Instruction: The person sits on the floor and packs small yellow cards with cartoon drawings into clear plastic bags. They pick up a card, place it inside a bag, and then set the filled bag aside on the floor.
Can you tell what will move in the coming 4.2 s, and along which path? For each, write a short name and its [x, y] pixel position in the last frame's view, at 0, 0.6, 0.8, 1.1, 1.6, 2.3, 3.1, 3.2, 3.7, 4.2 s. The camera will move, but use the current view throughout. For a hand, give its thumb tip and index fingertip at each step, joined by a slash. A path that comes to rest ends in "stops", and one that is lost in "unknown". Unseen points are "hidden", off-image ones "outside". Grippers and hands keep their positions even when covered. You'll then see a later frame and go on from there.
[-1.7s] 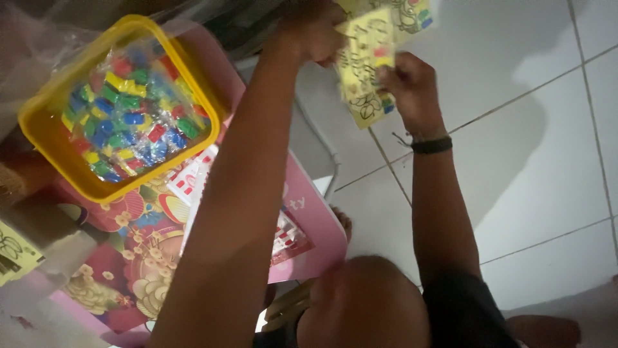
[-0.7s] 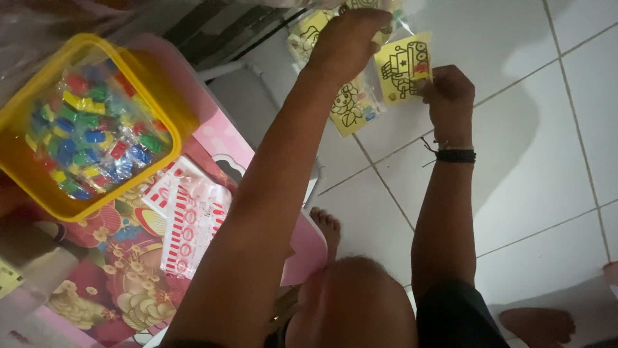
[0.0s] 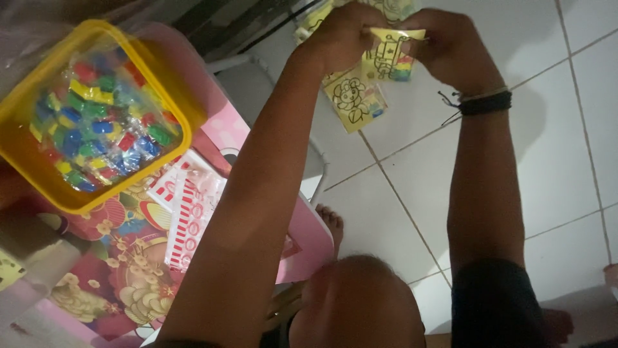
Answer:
bagged yellow truck card: [391, 54] [370, 33] [373, 44] [364, 56] [397, 59] [436, 75] [426, 72] stops
bagged yellow car card: [394, 8] [394, 8] [394, 8] [394, 8] [394, 8] [394, 8] [376, 19] [377, 17] [415, 12] [380, 19]
left hand: [373, 37]/[387, 35] [383, 2]/[367, 28] [382, 9]/[368, 30] [379, 15]/[367, 24] [376, 44]/[375, 32] [337, 55]/[314, 0] [366, 95]/[336, 34] [364, 96]/[336, 34] [357, 94]/[339, 33] [352, 97]/[340, 33]
right hand: [400, 42]/[400, 33] [403, 26]/[408, 31] [398, 38]/[404, 42] [393, 43]/[396, 25] [412, 41]/[414, 42] [438, 59]/[441, 70] [367, 18]/outside [374, 13]/outside [426, 6]/outside [407, 3]/outside

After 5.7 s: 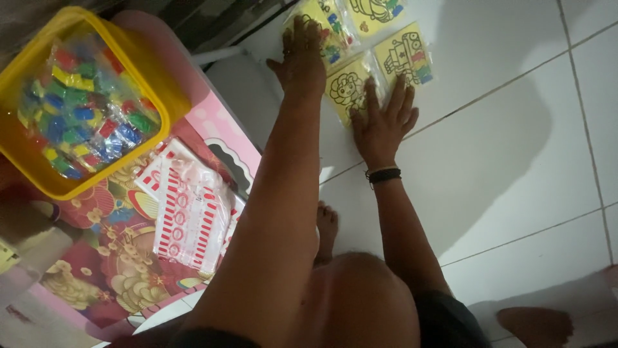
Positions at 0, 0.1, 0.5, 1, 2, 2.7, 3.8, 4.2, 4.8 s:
left hand: [282, 59]/[294, 26] [319, 61]/[312, 21] [310, 45]/[289, 10] [303, 34]/[291, 26] [334, 57]/[345, 13] [322, 60]/[347, 17] [376, 73]/[386, 37] [230, 265]/[230, 217] outside
right hand: [353, 111]/[370, 82] [355, 113]/[371, 83] [350, 99]/[367, 73] [349, 78]/[352, 52] [371, 100]/[421, 73] [370, 98]/[420, 73] [375, 99]/[427, 72] [359, 123]/[364, 111] [63, 274]/[109, 252]

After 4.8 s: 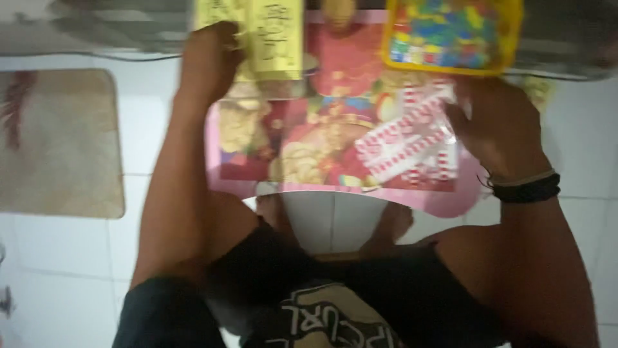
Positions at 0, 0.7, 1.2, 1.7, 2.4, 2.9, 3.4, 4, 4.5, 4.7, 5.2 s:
red-and-white striped pack of bags: [406, 133] [406, 133] [406, 133] [406, 133] [403, 128] [412, 134] [427, 130] [401, 150] stops
clear plastic bag: hidden hidden hidden hidden hidden hidden [553, 81] [367, 122] [335, 100] [308, 80] [316, 108]
left hand: [240, 50]/[238, 34] [274, 64]/[278, 26] [276, 68]/[279, 30] [274, 80]/[279, 44] [416, 124]/[430, 82] [441, 125]/[455, 85] [454, 123]/[452, 69] [363, 111]/[338, 123] [320, 104]/[316, 102] [274, 56]/[273, 56] [323, 96]/[306, 52]
right hand: [449, 94]/[460, 104] [452, 110]/[465, 111] [442, 38]/[463, 36] [481, 26]/[481, 42] [443, 110]/[446, 124] [474, 114]/[466, 114] [579, 50]/[582, 59] [412, 75]/[408, 81] [381, 53]/[387, 60] [353, 96]/[356, 101] [322, 97]/[330, 100]

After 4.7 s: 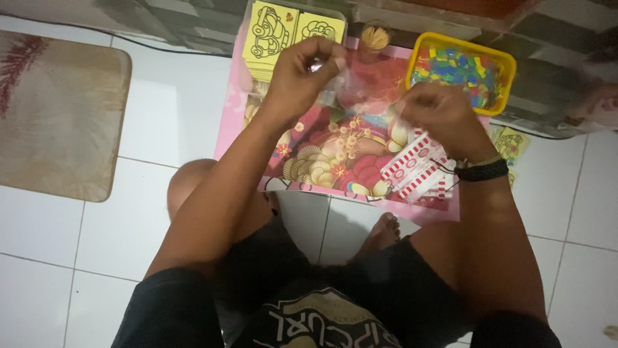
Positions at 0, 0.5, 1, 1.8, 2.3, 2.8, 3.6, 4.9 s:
clear plastic bag: [365, 85] [364, 111] [367, 122] [259, 70] [283, 82] [323, 86] [402, 139] [397, 139]
yellow flower card: [320, 32] [320, 32] [320, 32] [316, 44] [318, 61] [397, 71] [414, 139] [464, 94]
left hand: [345, 60]/[345, 59] [375, 101]/[364, 64] [365, 113]/[370, 101] [270, 42]/[256, 37] [282, 41]/[266, 22] [332, 58]/[325, 62] [389, 163]/[406, 141] [373, 143]/[384, 134]
right hand: [397, 106]/[398, 111] [372, 102]/[377, 106] [371, 100]/[370, 105] [323, 79]/[326, 58] [340, 55]/[332, 56] [422, 83]/[423, 77] [430, 143]/[422, 147] [491, 112]/[493, 103]

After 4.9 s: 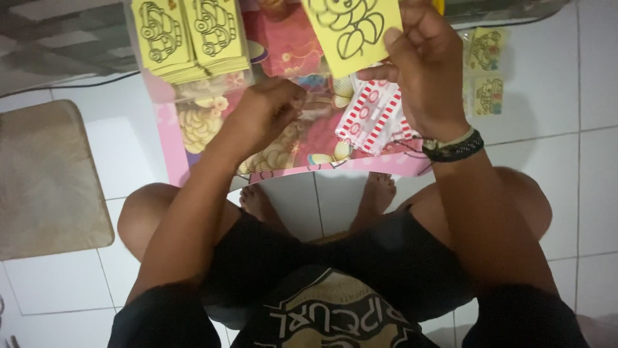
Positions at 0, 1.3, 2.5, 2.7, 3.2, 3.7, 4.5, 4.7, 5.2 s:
clear plastic bag: [319, 99] [312, 104] [299, 110] [300, 110] [306, 117] [301, 109] [273, 105] [282, 107] [279, 97]
yellow flower card: [353, 24] [334, 28] [317, 55] [323, 48] [314, 76] [295, 94] [262, 107] [275, 111] [270, 103]
left hand: [296, 112]/[302, 99] [299, 112]/[294, 112] [292, 108]/[286, 67] [290, 108]/[280, 42] [296, 107]/[286, 49] [305, 100]/[293, 49] [278, 66]/[258, 16] [284, 79]/[283, 49] [276, 79]/[277, 63]
right hand: [387, 34]/[386, 23] [338, 73]/[333, 51] [335, 78]/[329, 66] [341, 72]/[348, 77] [328, 90]/[328, 84] [322, 71]/[315, 55] [285, 86]/[289, 73] [297, 80]/[293, 66] outside

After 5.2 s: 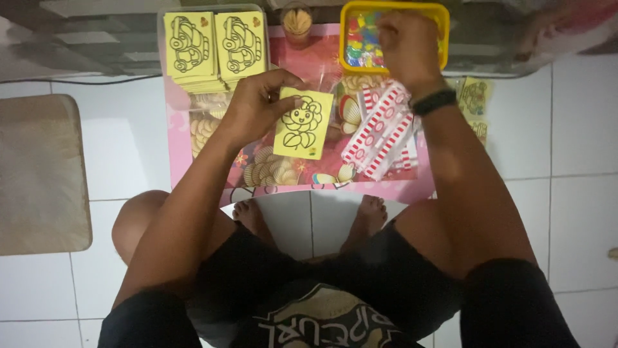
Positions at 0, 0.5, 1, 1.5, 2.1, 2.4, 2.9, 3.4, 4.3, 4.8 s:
clear plastic bag: [304, 118] [291, 112] [298, 125] [304, 135] [303, 130] [301, 129] [303, 124] [299, 126] [298, 62] [290, 63]
yellow flower card: [302, 123] [290, 119] [296, 131] [302, 141] [301, 134] [299, 133] [302, 126] [298, 127] [298, 62] [287, 62]
small multicolored packet: hidden hidden [369, 74] [329, 109] [317, 114] [313, 119] [313, 121] [301, 126] [267, 72] [258, 68]
left hand: [303, 101]/[307, 88] [288, 95]/[286, 89] [295, 104]/[298, 106] [308, 123]/[307, 126] [303, 119]/[304, 120] [305, 117]/[306, 117] [306, 110]/[304, 111] [302, 108]/[303, 109] [254, 60]/[258, 68] [255, 59]/[248, 57]
right hand: [389, 31]/[374, 23] [377, 12]/[380, 27] [377, 66]/[368, 58] [333, 105]/[332, 101] [324, 109]/[320, 108] [315, 117]/[317, 108] [328, 109]/[323, 110] [318, 122]/[313, 116] [332, 94]/[328, 86] [340, 89]/[326, 77]

